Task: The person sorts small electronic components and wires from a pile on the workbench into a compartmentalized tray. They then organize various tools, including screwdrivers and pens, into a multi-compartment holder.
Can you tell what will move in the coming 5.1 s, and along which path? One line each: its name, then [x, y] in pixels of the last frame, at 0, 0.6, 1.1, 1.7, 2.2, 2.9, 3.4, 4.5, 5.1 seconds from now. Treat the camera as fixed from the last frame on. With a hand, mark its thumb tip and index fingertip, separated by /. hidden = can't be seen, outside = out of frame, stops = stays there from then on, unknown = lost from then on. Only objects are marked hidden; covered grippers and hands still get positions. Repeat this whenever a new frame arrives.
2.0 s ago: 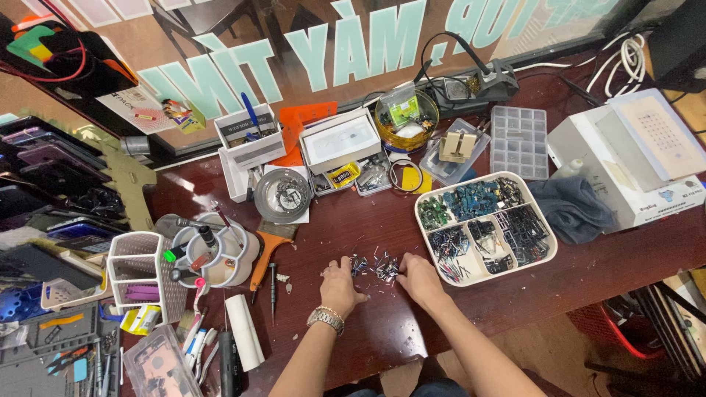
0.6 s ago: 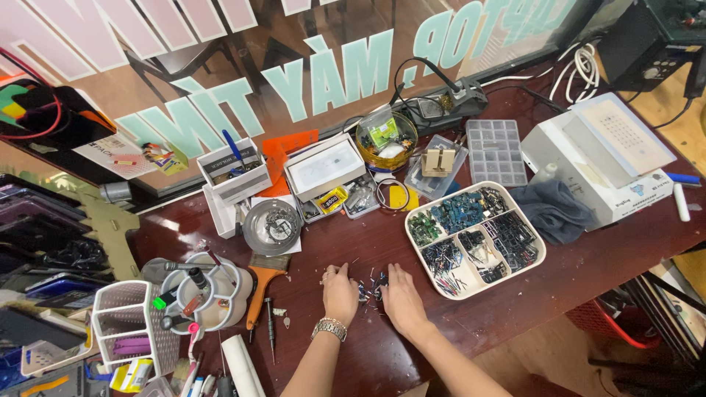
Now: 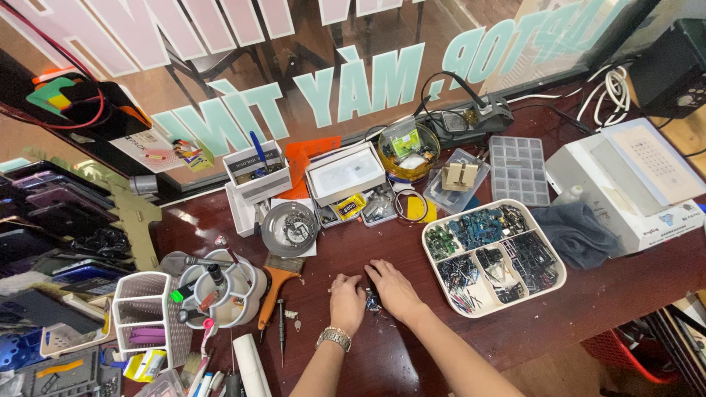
bunch of small wires and components: [372, 299] [380, 293] [370, 298] [386, 284] [432, 265] [387, 304] [370, 295] [385, 283] [452, 268]
left hand: [359, 287]/[358, 277] [370, 304]/[367, 278] [357, 291]/[353, 284] [374, 282]/[380, 277] [427, 271]/[427, 264] [390, 258]/[388, 255] [362, 307]/[356, 288] [374, 281]/[380, 279] [446, 262]/[447, 265]
right hand: [381, 285]/[368, 263] [392, 309]/[390, 274] [388, 305]/[385, 295] [396, 281]/[388, 277] [433, 271]/[430, 266] [438, 261]/[440, 257] [378, 310]/[383, 283] [391, 279]/[386, 278] [459, 259]/[454, 256]

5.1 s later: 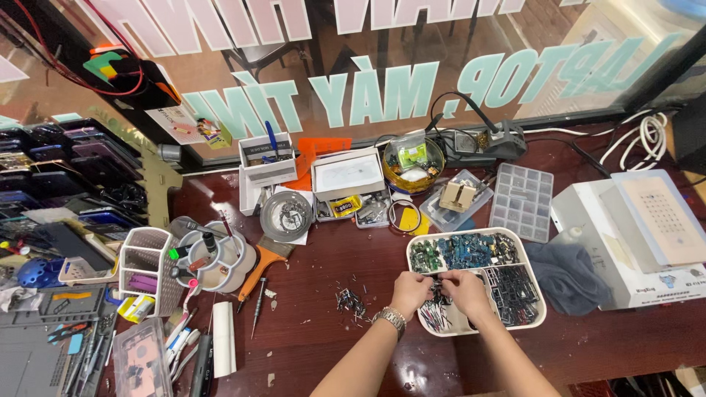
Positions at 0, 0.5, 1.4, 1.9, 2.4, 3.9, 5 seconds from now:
bunch of small wires and components: [437, 289] [347, 307] [347, 307] [347, 307] [347, 307] [349, 301] [361, 288]
left hand: [430, 281]/[432, 285] [330, 263]/[326, 256] [311, 266]/[305, 256] [312, 268]/[308, 267] [310, 258]/[308, 255] [333, 290]/[333, 284] [357, 288]/[357, 284]
right hand: [445, 281]/[442, 277] [367, 262]/[364, 253] [326, 247]/[328, 236] [330, 270]/[334, 264] [326, 269]/[329, 264] [367, 302]/[372, 288] [362, 291]/[362, 286]

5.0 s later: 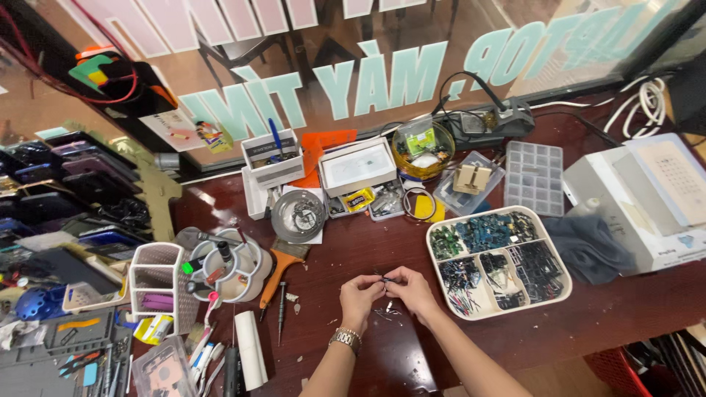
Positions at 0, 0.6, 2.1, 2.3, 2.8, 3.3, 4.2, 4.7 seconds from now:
bunch of small wires and components: [385, 281] [460, 270] [372, 303] [379, 303] [378, 303] [383, 302] [434, 278] [373, 297]
left hand: [381, 282]/[381, 277] [452, 268]/[453, 263] [369, 303]/[361, 288] [371, 303]/[368, 295] [376, 309]/[372, 299] [378, 300]/[377, 295] [432, 279]/[428, 277] [463, 280]/[463, 276]
right hand: [386, 284]/[385, 279] [464, 270]/[463, 265] [406, 325]/[401, 301] [393, 313]/[395, 296] [388, 308]/[386, 295] [388, 309]/[392, 297] [443, 282]/[446, 279] [490, 274]/[496, 273]

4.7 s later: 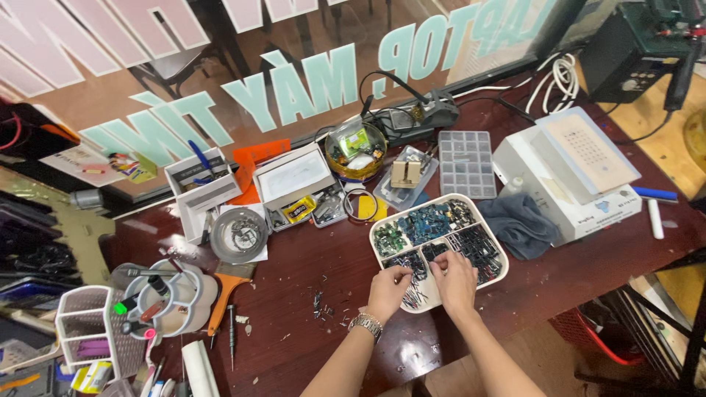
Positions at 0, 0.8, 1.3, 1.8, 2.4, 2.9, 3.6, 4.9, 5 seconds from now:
bunch of small wires and components: [322, 308] [308, 302] [311, 301] [347, 279] [322, 307] [322, 307] [322, 308] [373, 261] [386, 259]
left hand: [408, 275]/[408, 271] [300, 302]/[301, 294] [303, 302]/[308, 298] [344, 276]/[347, 273] [379, 274]/[386, 276] [317, 289]/[314, 286] [324, 320]/[314, 299] [370, 262]/[370, 261] [383, 261]/[383, 259]
right hand: [432, 265]/[438, 263] [317, 306]/[311, 291] [322, 302]/[319, 296] [355, 276]/[353, 273] [411, 266]/[407, 258] [349, 290]/[346, 281] [335, 318]/[318, 293] [375, 263]/[375, 262] [388, 262]/[388, 260]

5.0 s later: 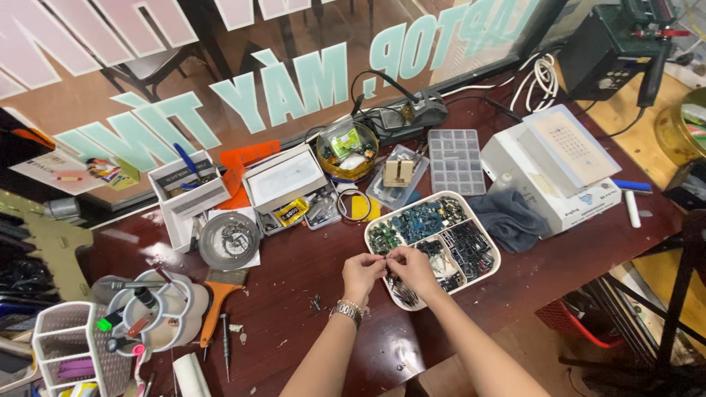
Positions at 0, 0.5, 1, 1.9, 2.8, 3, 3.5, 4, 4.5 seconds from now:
bunch of small wires and components: [386, 259] [398, 266] [325, 306] [337, 312] [375, 280] [398, 265] [317, 303] stops
left hand: [383, 261]/[383, 259] [394, 266]/[391, 263] [324, 304]/[321, 299] [334, 312]/[330, 313] [369, 279]/[371, 276] [392, 267]/[391, 266] [377, 262]/[372, 257] [322, 307]/[311, 305] [318, 309]/[313, 309]
right hand: [389, 262]/[388, 260] [403, 265]/[406, 261] [358, 301]/[356, 291] [352, 319]/[350, 312] [378, 282]/[378, 284] [402, 265]/[407, 265] [387, 259]/[390, 254] [325, 299]/[331, 295] [325, 300]/[330, 296]

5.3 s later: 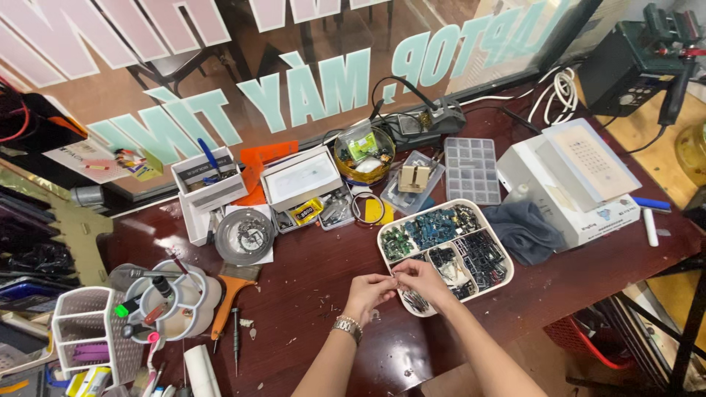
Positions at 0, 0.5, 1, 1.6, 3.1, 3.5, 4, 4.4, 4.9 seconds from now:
bunch of small wires and components: [394, 278] [412, 264] [375, 281] [331, 302] [407, 255] hidden hidden hidden hidden
left hand: [392, 281]/[394, 280] [405, 266]/[404, 266] [333, 297]/[325, 293] [328, 311]/[329, 308] [398, 251]/[396, 252] [315, 285]/[312, 283] [310, 304]/[303, 296] [313, 299]/[310, 296] [290, 267]/[286, 265]
right hand: [398, 276]/[394, 273] [418, 265]/[419, 260] [350, 309]/[348, 293] [339, 306]/[337, 302] [417, 263]/[413, 252] [367, 275]/[368, 270] [335, 288]/[337, 283] [322, 290]/[325, 286] [323, 279]/[325, 274]

